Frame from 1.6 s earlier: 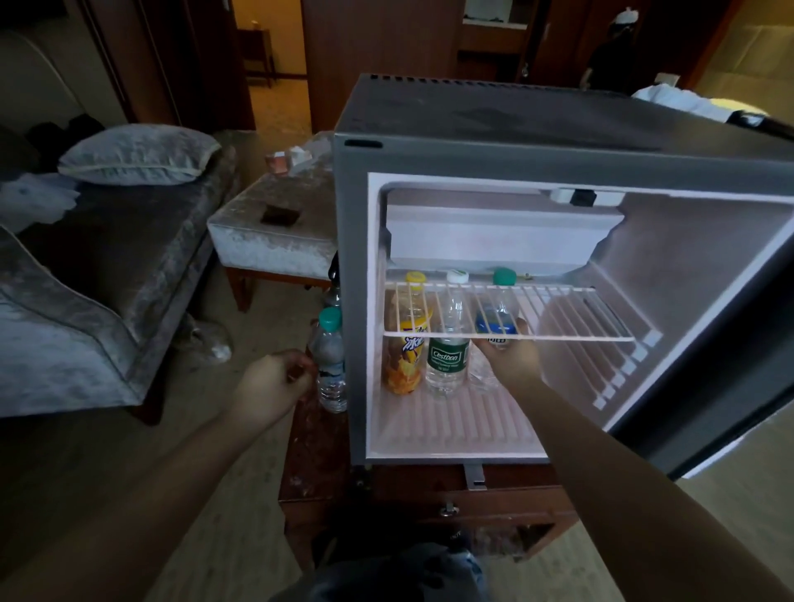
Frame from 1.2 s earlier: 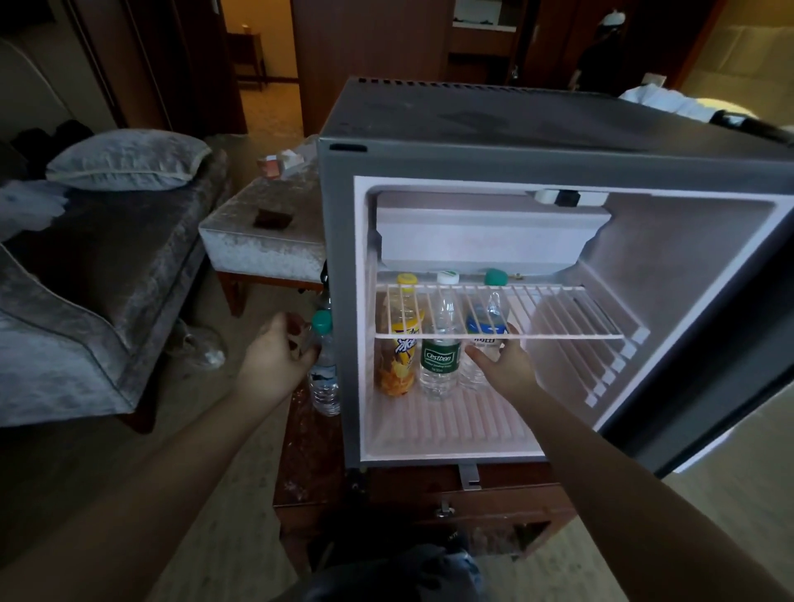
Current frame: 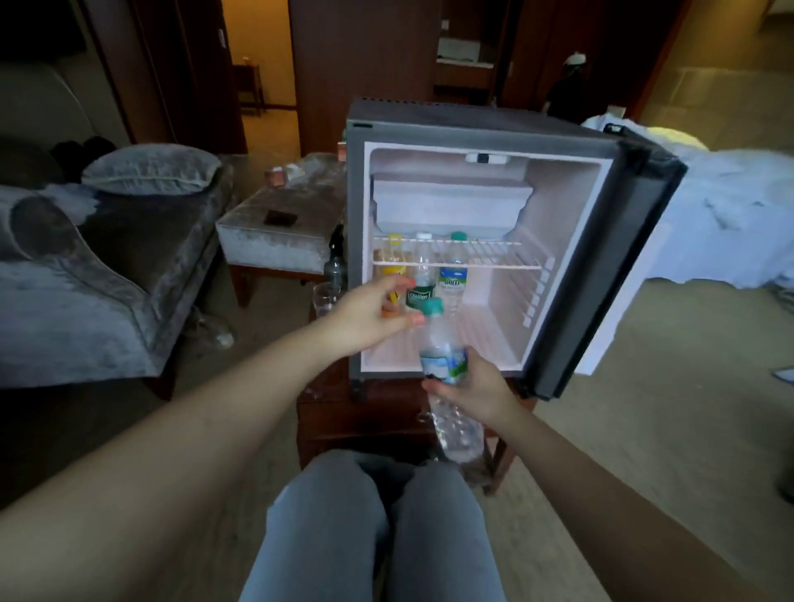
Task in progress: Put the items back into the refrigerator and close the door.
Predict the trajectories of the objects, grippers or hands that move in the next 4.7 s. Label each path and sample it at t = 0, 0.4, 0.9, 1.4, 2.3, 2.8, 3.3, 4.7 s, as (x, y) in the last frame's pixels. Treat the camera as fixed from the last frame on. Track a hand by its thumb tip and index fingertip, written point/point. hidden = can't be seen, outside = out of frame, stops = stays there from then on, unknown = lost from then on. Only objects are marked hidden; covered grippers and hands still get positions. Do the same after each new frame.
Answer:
green-capped water bottle with blue and green label: (448, 379) (508, 335) (479, 271) (474, 274) stops
clear drinking glass: (325, 299) (325, 299) (325, 299) (325, 299) (325, 299) (329, 299) (326, 310) (427, 234)
left hand: (420, 321)/(416, 290) (440, 313)/(440, 292) (433, 327)/(435, 309) (415, 335)/(417, 324) (307, 325)/(302, 314) (341, 291)/(311, 277) (335, 309)/(318, 296) (412, 247)/(398, 221)
right hand: (423, 383)/(446, 361) (488, 329)/(512, 329) (464, 283)/(483, 274) (474, 315)/(502, 300) (387, 370)/(385, 353) (406, 342)/(401, 325) (413, 349)/(409, 336) (403, 252)/(434, 227)

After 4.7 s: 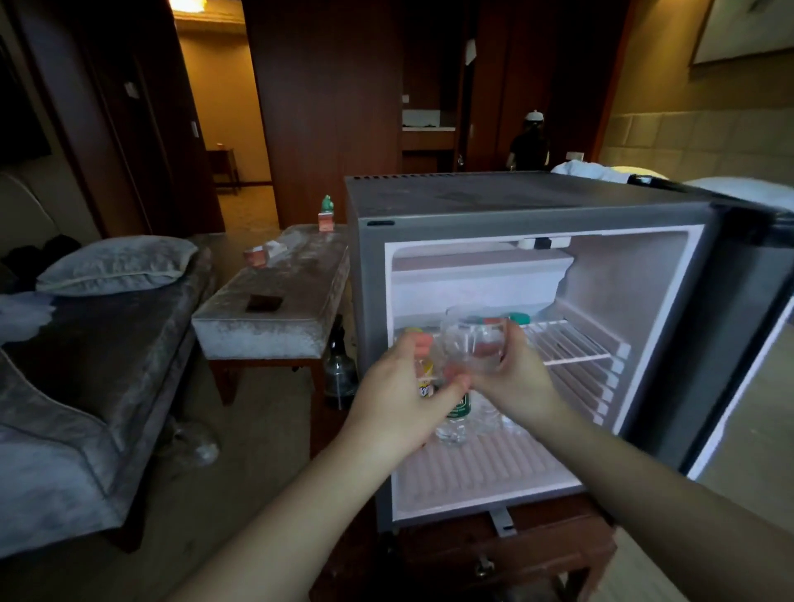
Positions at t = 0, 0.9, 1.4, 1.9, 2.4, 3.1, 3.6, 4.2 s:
clear drinking glass: (471, 341) (422, 328) stops
mini fridge door: (726, 348) (726, 348) (731, 379) (735, 375) (785, 385) outside outside hidden
left hand: (466, 376)/(435, 335) (433, 420)/(439, 412) (592, 386)/(606, 377) (579, 382)/(608, 378) (738, 410)/(753, 396) outside outside unknown
right hand: (444, 372)/(477, 329) (542, 352)/(556, 305) (786, 261)/outside (726, 249)/(792, 215) (740, 269)/outside outside outside unknown

